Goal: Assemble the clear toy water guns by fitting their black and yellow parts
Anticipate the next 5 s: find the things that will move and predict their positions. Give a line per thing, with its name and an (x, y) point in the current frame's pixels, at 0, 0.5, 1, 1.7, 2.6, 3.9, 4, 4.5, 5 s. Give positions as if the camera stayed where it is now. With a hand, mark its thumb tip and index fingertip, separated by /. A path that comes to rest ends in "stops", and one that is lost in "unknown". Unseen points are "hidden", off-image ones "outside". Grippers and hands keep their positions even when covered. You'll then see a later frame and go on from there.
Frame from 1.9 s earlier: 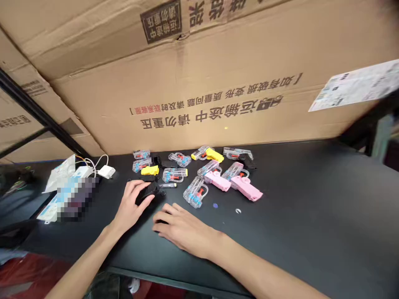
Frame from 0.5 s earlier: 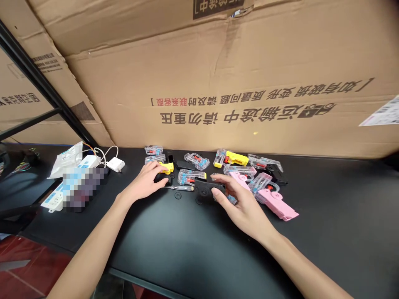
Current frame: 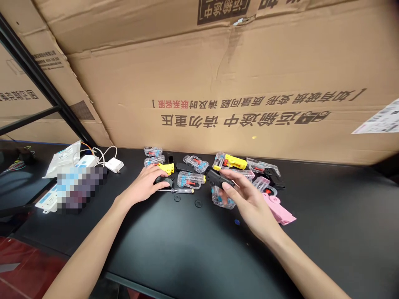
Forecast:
black grip shell: (216, 178) (237, 174) (241, 174) (191, 175) (318, 176) (214, 191) (214, 193) (206, 191) (204, 193)
black grip shell: (171, 159) (168, 161) (165, 163) hidden (187, 203) (178, 200) stops
clear water gun body: (154, 161) (154, 161) (154, 161) (154, 161) (154, 161) (154, 161) (154, 161) (150, 162) (163, 166)
left hand: (168, 183)/(168, 179) (181, 173)/(189, 166) (166, 166)/(169, 162) (171, 173)/(170, 156) (186, 198)/(192, 198) (142, 163)/(144, 156) (143, 163)/(145, 156) (146, 163)/(143, 152) (161, 171)/(159, 157)
right hand: (223, 182)/(219, 172) (243, 169)/(244, 170) (235, 175)/(236, 162) (190, 175)/(189, 174) (292, 170)/(301, 171) (208, 178)/(202, 170) (207, 178)/(199, 173) (207, 176)/(198, 182) (196, 194)/(190, 180)

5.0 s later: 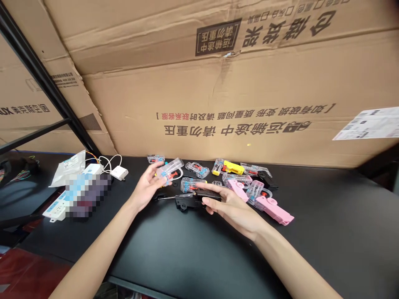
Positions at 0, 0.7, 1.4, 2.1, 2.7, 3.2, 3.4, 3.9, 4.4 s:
black grip shell: (208, 196) (201, 189) (195, 194) (195, 194) (194, 200) (191, 201) (191, 200) (190, 201) (194, 202)
clear water gun body: (170, 172) (183, 178) (184, 180) (185, 182) (187, 185) (186, 186) (186, 185) (188, 187) (194, 189)
left hand: (168, 177)/(164, 164) (185, 187)/(178, 182) (183, 185)/(183, 180) (184, 188)/(184, 180) (184, 191)/(184, 179) (184, 192)/(184, 178) (183, 192)/(184, 177) (184, 193)/(186, 177) (187, 194)/(190, 178)
right hand: (201, 197)/(194, 185) (202, 189)/(198, 179) (195, 197)/(192, 189) (198, 194)/(195, 188) (194, 199)/(198, 199) (195, 199)/(198, 200) (196, 196)/(198, 199) (192, 198)/(190, 198) (196, 201)/(190, 192)

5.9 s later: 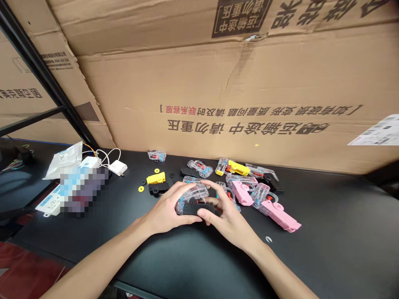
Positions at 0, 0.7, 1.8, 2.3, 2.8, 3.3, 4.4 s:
black grip shell: (194, 208) (194, 205) (194, 200) (194, 204) (149, 169) (155, 170) (162, 175)
clear water gun body: (191, 196) (189, 197) (192, 180) (188, 182) (142, 154) (147, 154) (156, 157)
small black ring cap: hidden hidden hidden hidden (175, 183) hidden (170, 167)
left hand: (200, 220)/(198, 184) (199, 218)/(197, 184) (183, 190)/(183, 171) (188, 194)/(182, 169) (142, 157)/(137, 151) (150, 161)/(149, 160) (157, 164)/(157, 162)
right hand: (197, 207)/(200, 183) (200, 207)/(196, 185) (191, 206)/(193, 212) (188, 211)/(188, 210) (191, 212)/(185, 203) (180, 186)/(176, 184) (169, 169)/(170, 167)

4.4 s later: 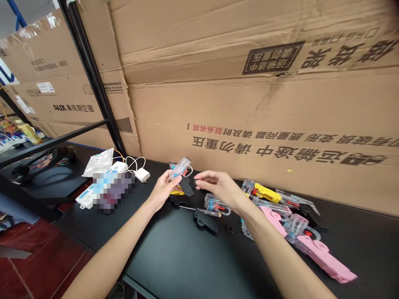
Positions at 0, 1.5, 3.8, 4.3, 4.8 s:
left hand: (182, 176)/(181, 174) (188, 179)/(185, 176) (189, 183)/(182, 175) (185, 180)/(179, 172) (182, 177)/(177, 169)

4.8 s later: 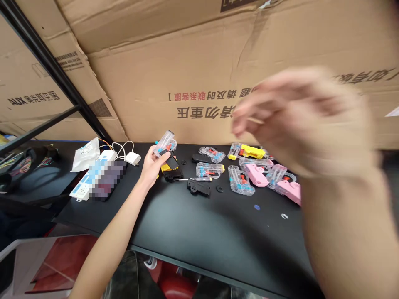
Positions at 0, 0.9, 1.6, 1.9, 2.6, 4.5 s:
black grip shell: (171, 161) (158, 164) (173, 162) (173, 162) (175, 159) (182, 163)
clear water gun body: (165, 144) (162, 145) (170, 145) (173, 143) (177, 145) (182, 153)
yellow grip shell: (166, 168) (166, 168) hidden hidden hidden (167, 158)
left hand: (169, 152)/(164, 145) (164, 151)/(162, 148) (171, 150)/(174, 148) (173, 151)/(176, 146) (178, 157)/(179, 148) (170, 161)/(171, 151)
right hand: (303, 129)/(267, 109) (181, 159)/(178, 158) (176, 156)/(176, 155) (175, 155)/(176, 156) (177, 156)/(185, 144) unknown

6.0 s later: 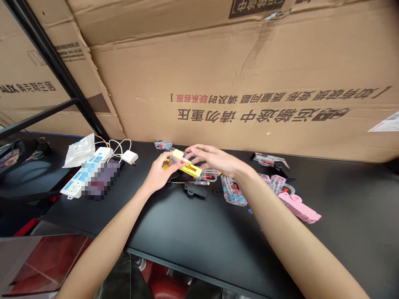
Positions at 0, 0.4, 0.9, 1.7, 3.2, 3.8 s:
clear water gun with yellow grip: (183, 164) (170, 157) (168, 157) (164, 149) (162, 150) (184, 151)
small clear-handled screwdriver: (195, 183) (195, 183) (192, 181) (191, 174) (323, 158) (317, 163)
left hand: (182, 163)/(180, 158) (168, 150)/(168, 151) (166, 148)/(165, 151) (160, 149)/(156, 147) (158, 144)/(155, 145) (172, 152)/(169, 143)
right hand: (189, 151)/(185, 154) (199, 180)/(195, 179) (196, 178)/(194, 180) (195, 177)/(193, 176) (293, 162)/(306, 168) (282, 170)/(300, 173)

